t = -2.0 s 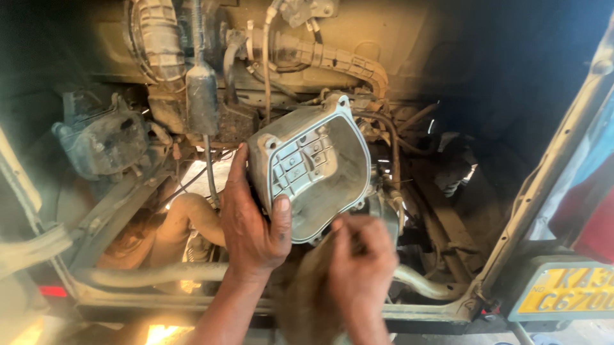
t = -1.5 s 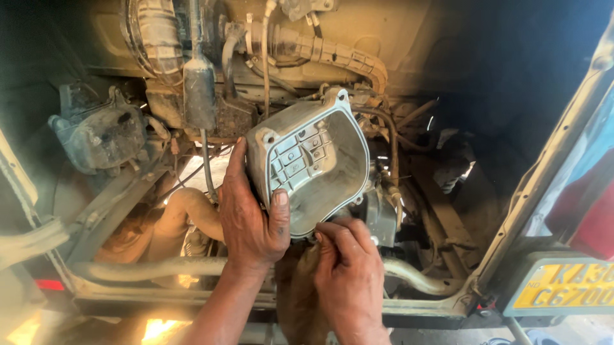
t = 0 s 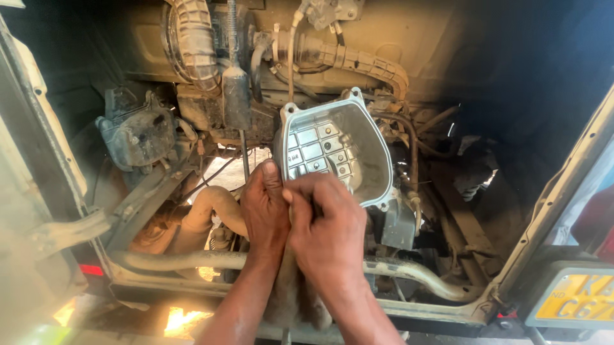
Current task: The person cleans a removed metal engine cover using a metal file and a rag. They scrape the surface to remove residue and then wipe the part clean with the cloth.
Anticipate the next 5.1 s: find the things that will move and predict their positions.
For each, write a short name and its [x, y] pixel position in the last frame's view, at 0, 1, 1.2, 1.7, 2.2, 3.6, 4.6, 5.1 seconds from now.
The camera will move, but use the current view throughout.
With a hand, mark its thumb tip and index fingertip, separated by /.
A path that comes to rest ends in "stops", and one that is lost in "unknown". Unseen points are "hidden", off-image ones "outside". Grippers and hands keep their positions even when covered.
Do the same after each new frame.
silver metal engine cover: [334, 151] [335, 156] [339, 152] [337, 153] [367, 158] [319, 159] [308, 166] [326, 151]
dirty brown rag: [293, 297] [277, 272] [292, 287] [279, 280] [292, 282] hidden hidden hidden
left hand: [270, 164]/[278, 186] [312, 209]/[272, 133] [304, 197]/[272, 139] [291, 214]/[288, 161] [297, 216]/[287, 163] [294, 214]/[276, 160] [287, 197]/[288, 154] [303, 186]/[271, 152]
right hand: [294, 193]/[294, 193] [287, 209]/[286, 199] [282, 177]/[284, 167] [281, 190]/[284, 181] [288, 126]/[298, 127] unknown

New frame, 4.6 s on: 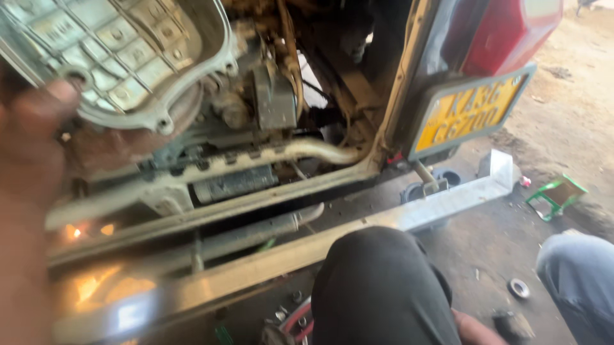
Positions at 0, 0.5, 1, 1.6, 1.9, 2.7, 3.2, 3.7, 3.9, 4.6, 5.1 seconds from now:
silver metal engine cover: [120, 53] [147, 28] outside stops
dirty brown rag: hidden hidden hidden hidden hidden hidden hidden hidden hidden [457, 148] [308, 206]
black rubber gasket loop: hidden hidden hidden [299, 164] [278, 174] [282, 178] [275, 193] [294, 161] [287, 164] [293, 169] [252, 253]
left hand: [71, 97]/[70, 34] [102, 77]/[49, 39] [39, 44]/outside [233, 135]/[254, 146] [244, 139]/[261, 142] [254, 148]/[269, 146] [219, 113]/[243, 126] [212, 99]/[236, 110] [218, 110]/[241, 118] [231, 109]/[261, 120] [281, 151]/[280, 162]
right hand: [461, 316]/[453, 306] [459, 256]/[457, 251] unknown

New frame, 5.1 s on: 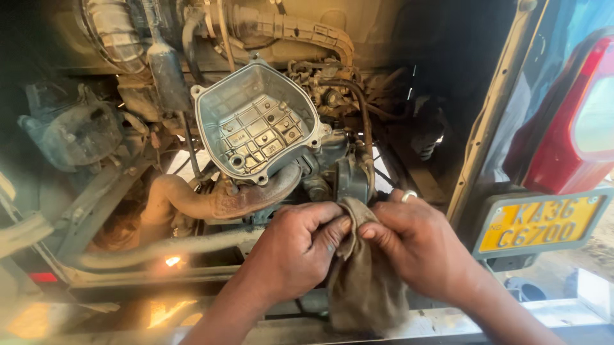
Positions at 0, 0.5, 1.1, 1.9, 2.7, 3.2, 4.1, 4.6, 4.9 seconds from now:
dirty brown rag: [365, 273] [391, 239] [405, 237] [402, 248] [378, 259] [390, 249] [368, 230] [367, 244] [405, 243]
black rubber gasket loop: [312, 307] [337, 215] [336, 225] [352, 242] [347, 241] [343, 240] [338, 244] [337, 225] [337, 214]
left hand: [347, 222]/[345, 231] [311, 200]/[320, 219] [296, 174]/[306, 218] [357, 215]/[353, 226] [362, 223]/[362, 238] [319, 226]/[326, 236] [335, 200]/[336, 211] [333, 212]/[342, 224] [297, 182]/[315, 197]
right hand: [367, 230]/[380, 228] [404, 190]/[389, 199] [422, 188]/[408, 203] [413, 204]/[402, 212] [380, 230]/[382, 227] [388, 226]/[387, 221] [373, 202]/[371, 189] [375, 228]/[363, 211] [420, 218]/[409, 207]

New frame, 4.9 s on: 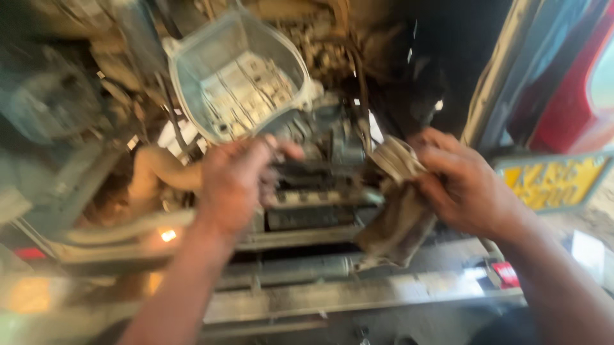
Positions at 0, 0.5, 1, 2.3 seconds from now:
dirty brown rag: [398, 206] [392, 213] [398, 269] hidden
black rubber gasket loop: [326, 177] [342, 169] [314, 181] [260, 30]
left hand: [282, 143]/[302, 159] [326, 166]/[331, 177] [232, 121]/[260, 139] [168, 31]/outside
right hand: [415, 180]/[403, 167] [399, 171]/[393, 163] [438, 258]/[422, 228] [347, 5]/outside

